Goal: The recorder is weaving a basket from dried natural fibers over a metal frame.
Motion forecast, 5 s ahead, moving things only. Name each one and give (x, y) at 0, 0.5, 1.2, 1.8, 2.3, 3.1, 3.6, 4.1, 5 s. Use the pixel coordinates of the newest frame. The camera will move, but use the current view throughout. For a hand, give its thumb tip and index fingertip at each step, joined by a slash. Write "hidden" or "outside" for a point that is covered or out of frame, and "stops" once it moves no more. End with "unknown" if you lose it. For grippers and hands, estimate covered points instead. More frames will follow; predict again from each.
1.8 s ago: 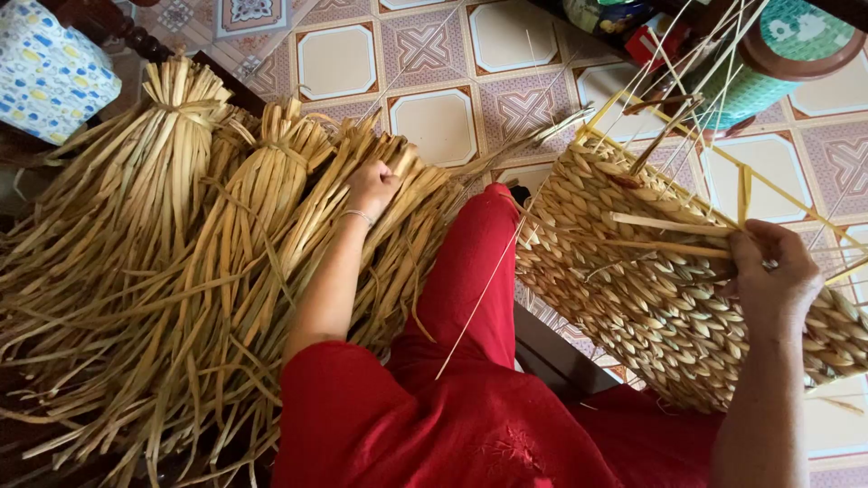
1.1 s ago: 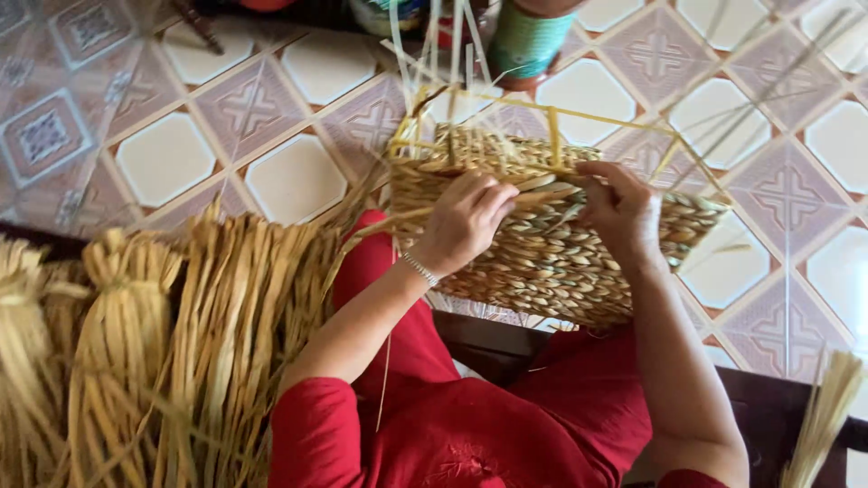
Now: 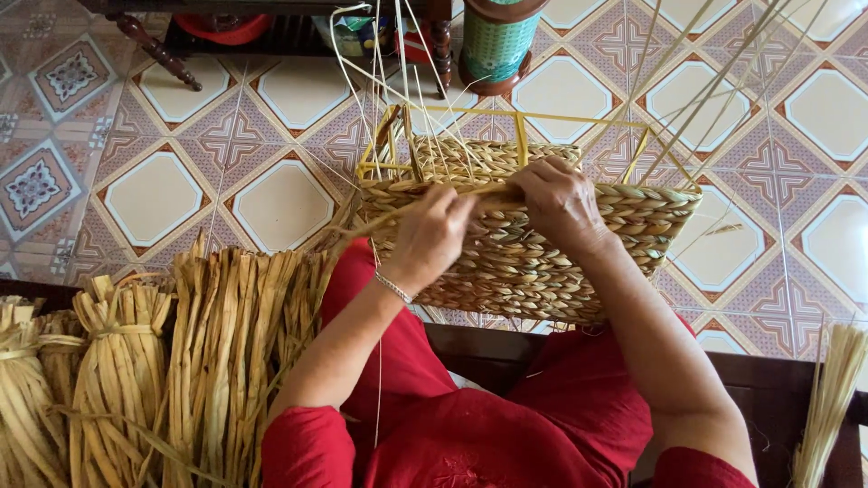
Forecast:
woven basket on yellow metal frame: (526, 233) (527, 236) (530, 235) (533, 238) (534, 222) (506, 232) (530, 233) stops
dried fiber strand: (396, 214) (405, 198) (412, 193) (415, 173) (442, 221) (418, 214) (446, 214) hidden hidden
long dried fiber strand: hidden hidden hidden hidden hidden (237, 298) (319, 221) (385, 211) (389, 186)
left hand: (466, 213)/(471, 201) (511, 225)/(507, 218) (456, 202)/(474, 213) (437, 198)/(448, 179) (418, 237)/(412, 229) (251, 277)/(250, 282) (419, 187)/(411, 187) (503, 184)/(503, 174) (440, 179)/(441, 174)
right hand: (518, 182)/(514, 183) (519, 182)/(518, 180) (508, 181)/(509, 177) (500, 184)/(506, 182) (525, 168)/(525, 174) (520, 169)/(524, 172) (520, 176)/(521, 179) (518, 183)/(522, 180) (495, 192)/(496, 178)

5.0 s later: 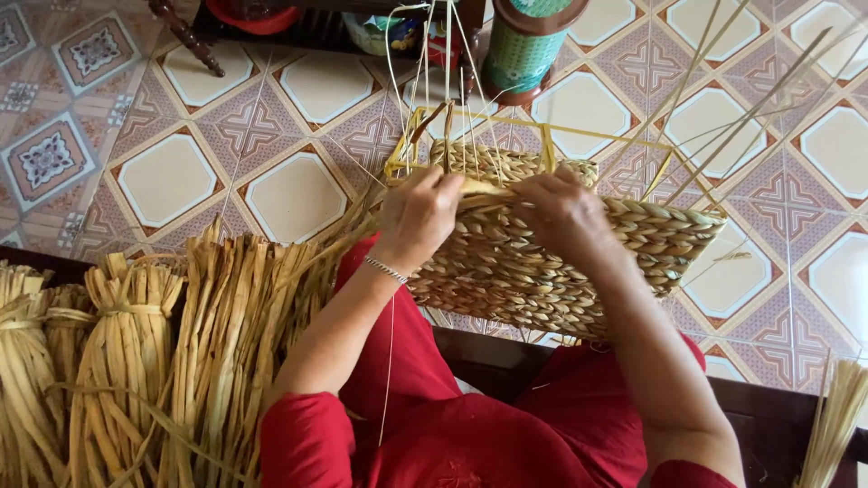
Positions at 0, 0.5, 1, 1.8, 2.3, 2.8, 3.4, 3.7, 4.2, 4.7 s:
long dried fiber strand: (407, 190) (422, 210) (423, 204) (409, 201) (423, 207) (418, 212) (408, 199) (407, 201) (409, 196) (413, 181)
left hand: (458, 186)/(460, 181) (488, 165)/(491, 194) (472, 212)/(497, 206) (423, 217)/(428, 212) (376, 227)/(373, 205) (452, 230)/(446, 220) (437, 196)/(425, 188) (489, 224)/(493, 214) (469, 182)/(478, 184) (444, 190)/(444, 159)
right hand: (512, 204)/(514, 190) (528, 191)/(526, 180) (511, 183)/(516, 175) (511, 178)/(516, 185) (522, 172)/(536, 149) (536, 168)/(600, 120) (507, 212)/(504, 187) (511, 189)/(512, 180) (512, 187)/(511, 175) (491, 193)/(498, 191)

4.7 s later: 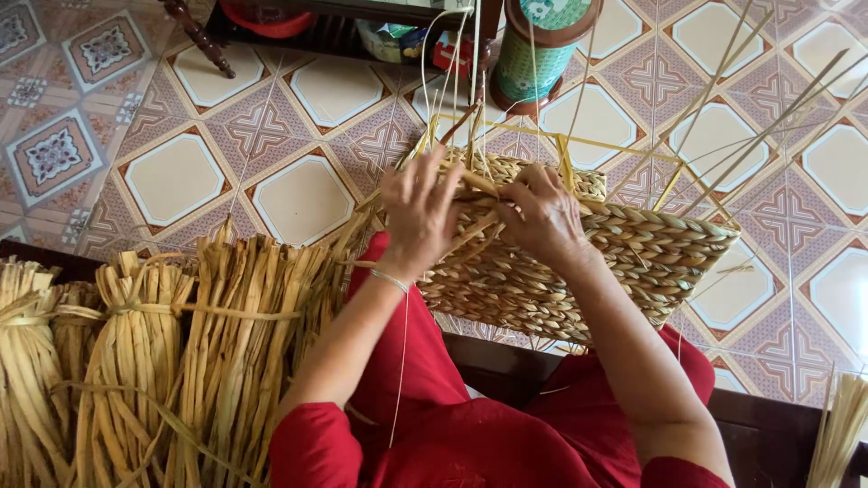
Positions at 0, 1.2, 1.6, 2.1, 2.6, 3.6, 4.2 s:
long dried fiber strand: (423, 182) (410, 209) (415, 203) (406, 182) (414, 186) (395, 203) (410, 130)
left hand: (453, 192)/(457, 160) (470, 196)/(469, 180) (465, 201)/(479, 167) (452, 189)/(472, 197) (439, 190)/(443, 162) (429, 198)/(422, 191) (486, 168)/(481, 132)
right hand: (499, 197)/(507, 195) (497, 203)/(497, 188) (508, 188)/(511, 177) (502, 189)/(503, 174) (492, 197)/(501, 194) (484, 203)/(477, 184) (489, 207)/(490, 189)

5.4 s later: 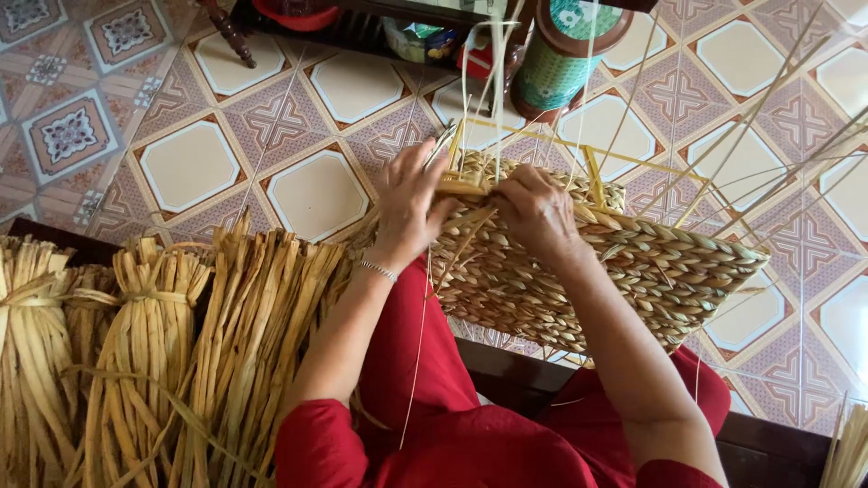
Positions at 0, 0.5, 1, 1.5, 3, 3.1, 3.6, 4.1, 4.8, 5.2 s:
long dried fiber strand: (450, 187) (440, 205) (436, 201) (436, 200) (416, 175) (422, 173) (437, 195) (426, 193) (435, 179) (416, 189)
left hand: (459, 197)/(448, 153) (438, 212)/(435, 217) (472, 234)/(461, 211) (443, 202)/(434, 201) (437, 195)/(462, 201) (438, 215)/(468, 218) (441, 183)/(453, 175) (417, 199)/(402, 198) (450, 187)/(452, 176) (475, 148)/(472, 149)
right hand: (496, 197)/(500, 192) (503, 185)/(509, 186) (488, 197)/(494, 175) (495, 204)/(490, 185) (490, 186)/(494, 176) (489, 187)/(497, 178) (486, 191)/(498, 196) (490, 180)/(506, 166) (486, 191)/(485, 183) (490, 190)/(487, 177)

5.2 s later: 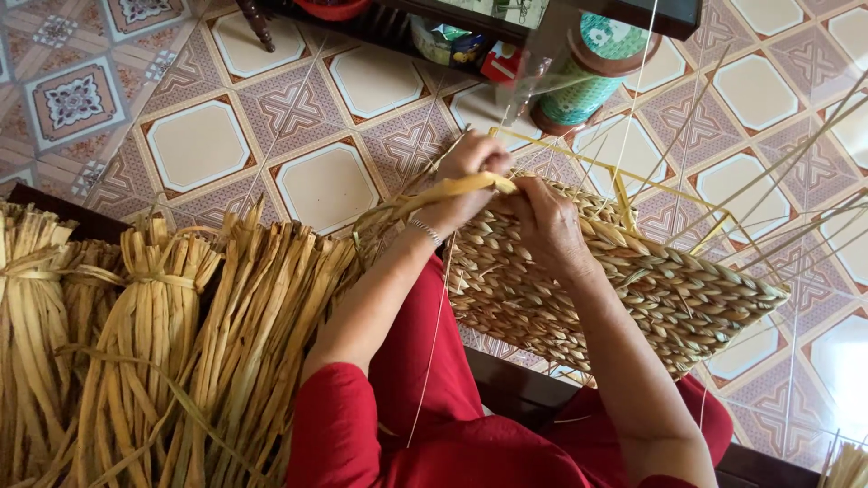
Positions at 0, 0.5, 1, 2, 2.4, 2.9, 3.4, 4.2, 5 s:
long dried fiber strand: (441, 190) (414, 174) (419, 190) (428, 205) (405, 198) (410, 196) (409, 196) (464, 210) (466, 180)
left hand: (503, 155)/(500, 155) (434, 197)/(457, 186) (453, 198)/(448, 192) (378, 180)/(371, 169) (447, 244)/(431, 219) (360, 240)/(350, 230) (361, 191)/(352, 177) (481, 196)/(479, 182) (452, 171)/(451, 181)
right hand: (515, 198)/(514, 185) (490, 190)/(493, 190) (497, 187)/(501, 190) (533, 169)/(525, 175) (500, 204)/(510, 201) (490, 215)/(481, 196) (495, 211)/(498, 204) (492, 224)/(497, 214) (512, 207)/(512, 203)

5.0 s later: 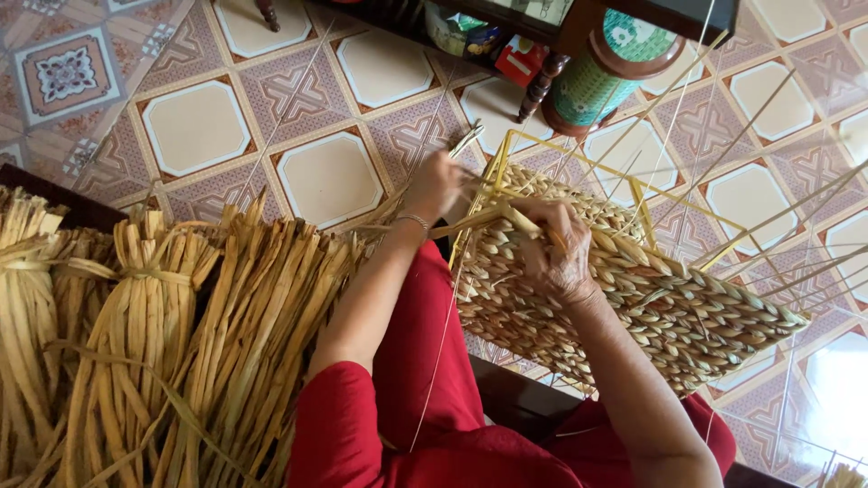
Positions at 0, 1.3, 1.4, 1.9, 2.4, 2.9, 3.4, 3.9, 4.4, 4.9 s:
long dried fiber strand: (475, 183) (416, 166) (417, 162) (466, 203) (468, 203) (472, 198) (469, 198) (476, 183) (395, 232) (425, 237)
left hand: (458, 169)/(456, 180) (335, 124)/(324, 121) (351, 119)/(339, 102) (485, 189)/(489, 189) (491, 198)/(505, 196) (466, 170)/(473, 172) (487, 170)/(493, 172) (474, 172)/(469, 174) (498, 251)/(498, 236) (473, 257)/(474, 257)
right hand: (526, 220)/(529, 217) (521, 217)/(527, 210) (511, 217)/(526, 200) (501, 205)/(502, 188) (503, 212)/(498, 201) (506, 223)/(521, 197) (510, 203)/(522, 197) (520, 201)/(527, 196) (511, 205)/(503, 222) (515, 209)/(525, 212)

